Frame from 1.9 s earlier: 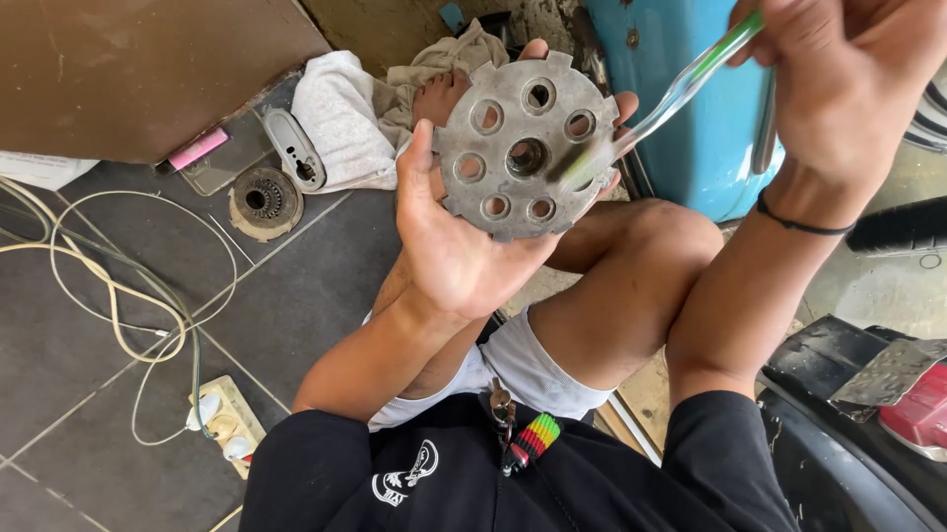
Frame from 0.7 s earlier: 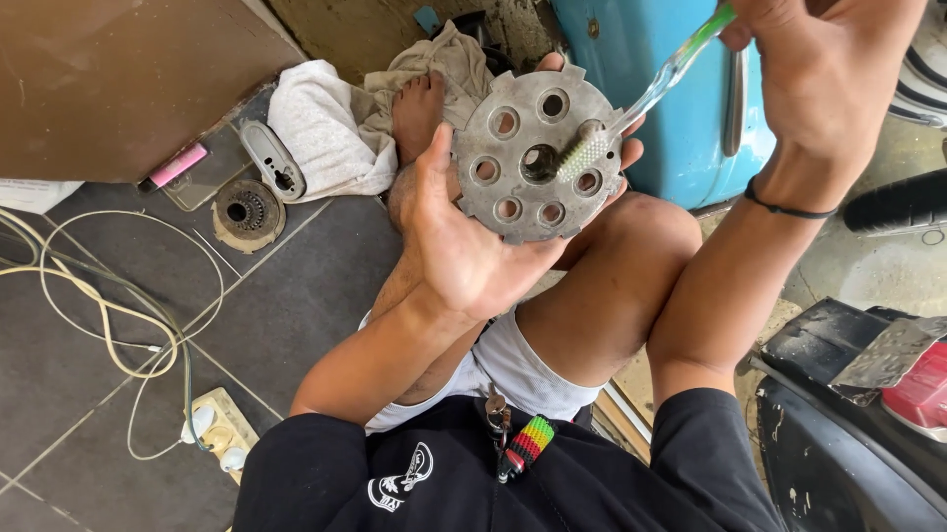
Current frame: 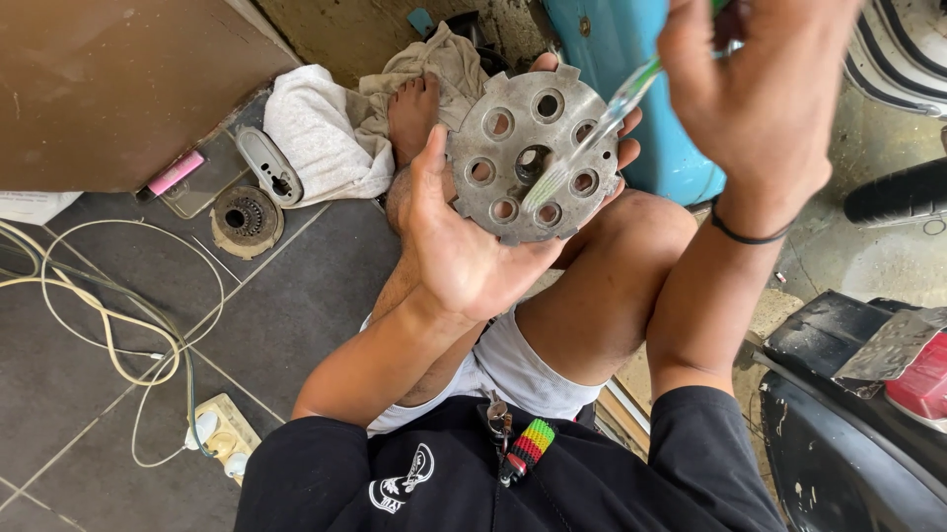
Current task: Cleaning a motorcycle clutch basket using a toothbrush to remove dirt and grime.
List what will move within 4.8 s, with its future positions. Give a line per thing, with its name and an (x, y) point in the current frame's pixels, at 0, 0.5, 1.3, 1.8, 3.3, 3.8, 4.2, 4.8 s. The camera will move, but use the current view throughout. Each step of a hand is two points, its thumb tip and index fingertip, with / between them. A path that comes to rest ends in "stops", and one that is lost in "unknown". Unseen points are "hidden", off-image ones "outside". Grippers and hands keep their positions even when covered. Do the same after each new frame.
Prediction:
green and clear toothbrush: (614, 111) (614, 116) (673, 89) (620, 124) (660, 84) (627, 98) (628, 97) (589, 125)
left hand: (443, 123)/(551, 64) (440, 127)/(551, 65) (443, 127)/(551, 65) (441, 121)/(546, 61) (438, 114)/(545, 49) (432, 115)/(538, 54) (432, 119)/(536, 53) (440, 123)/(514, 73)
right hand: outside outside/(687, 30) outside (627, 19)/(676, 28) outside outside/(688, 15) outside (581, 41)/(637, 47)

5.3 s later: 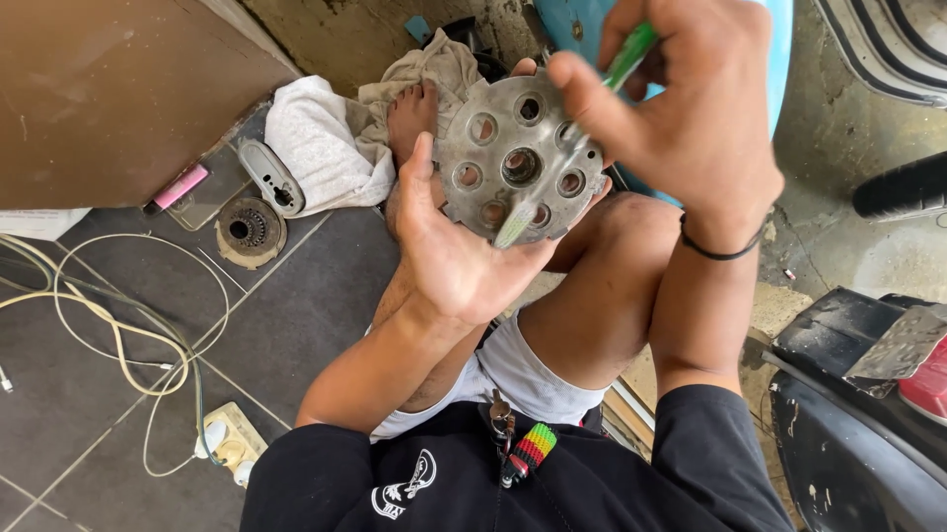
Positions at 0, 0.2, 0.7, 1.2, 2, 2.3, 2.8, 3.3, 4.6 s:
green and clear toothbrush: (577, 136) (636, 89) (623, 92) (626, 89) (595, 121) (578, 121) (575, 125) (577, 127) (611, 104)
right hand: (568, 48)/(622, 57) outside outside outside (586, 23)/(637, 28) (572, 28)/(614, 37) (561, 30)/(611, 40) (564, 32)/(612, 43) (610, 2)/(646, 11)

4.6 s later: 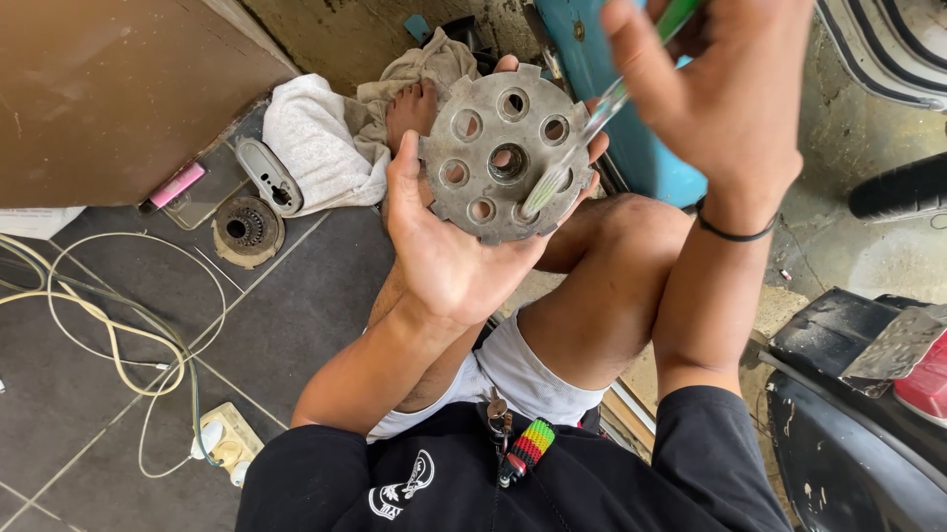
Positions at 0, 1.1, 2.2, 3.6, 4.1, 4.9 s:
green and clear toothbrush: (610, 103) (617, 99) (601, 106) (597, 110) (592, 114) (587, 119)
right hand: (609, 1)/(644, 10) outside/(658, 5) (594, 9)/(631, 12) (588, 12)/(626, 14) (585, 19)/(619, 16) (578, 27)/(615, 27)

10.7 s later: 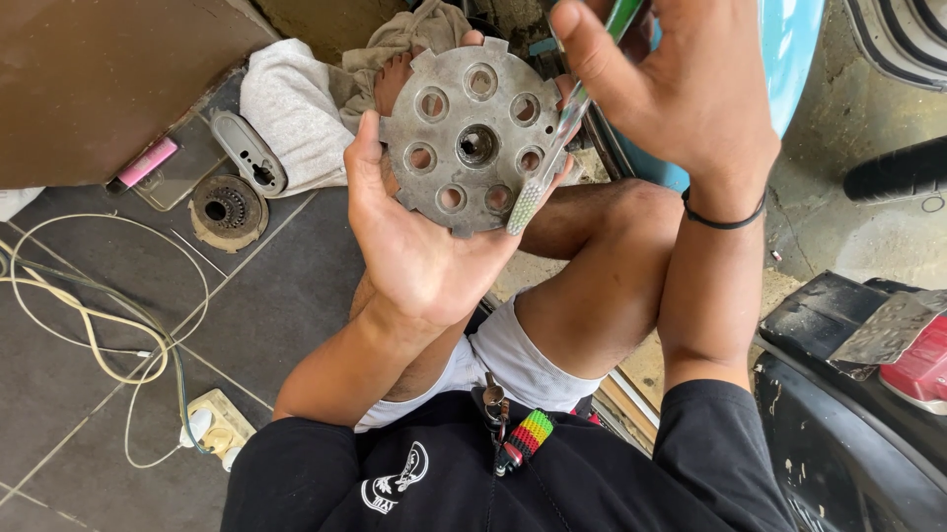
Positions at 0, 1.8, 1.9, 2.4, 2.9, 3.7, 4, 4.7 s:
round metal clutch basket: (473, 139) (449, 146) (443, 145) (452, 143) (459, 135) (426, 109) (443, 156) (436, 164)
green and clear toothbrush: (573, 111) (591, 114) (591, 114) (593, 116) (598, 104) (577, 83) (552, 158) (500, 271)
left hand: (376, 113)/(459, 44) (342, 120)/(444, 42) (332, 120)/(440, 43) (343, 120)/(462, 43) (355, 113)/(464, 27) (313, 98)/(437, 14) (318, 144)/(455, 48) (395, 213)/(457, 64)
right hand: (561, 8)/(597, 6) (578, 12)/(604, 19) (574, 16)/(607, 21) outside/(601, 23) outside/(618, 2) (595, 60)/(637, 32) (597, 186)/(609, 167) (507, 289)/(531, 290)

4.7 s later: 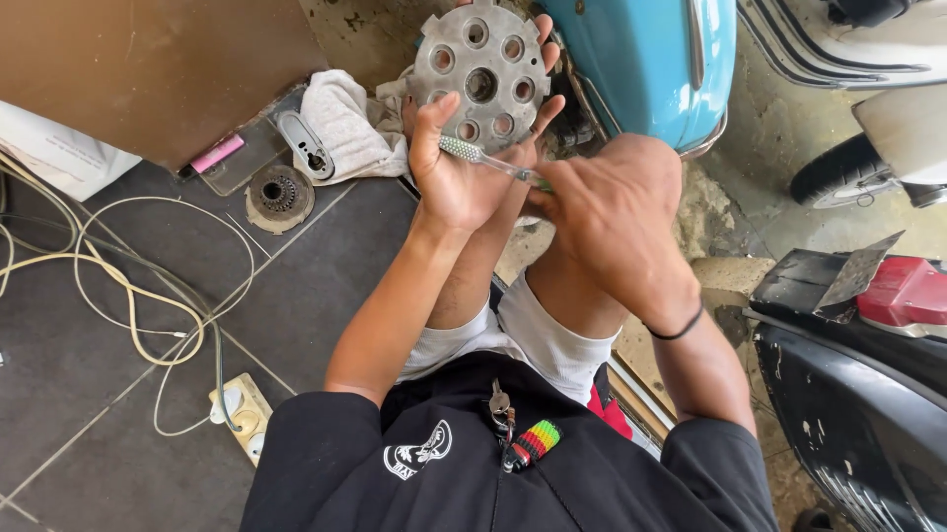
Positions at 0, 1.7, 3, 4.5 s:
round metal clutch basket: (479, 80) outside (521, 23) (512, 14)
green and clear toothbrush: (525, 174) outside outside outside
left hand: (452, 102)/(495, 16) outside outside outside
right hand: (530, 192)/(551, 189) outside outside outside

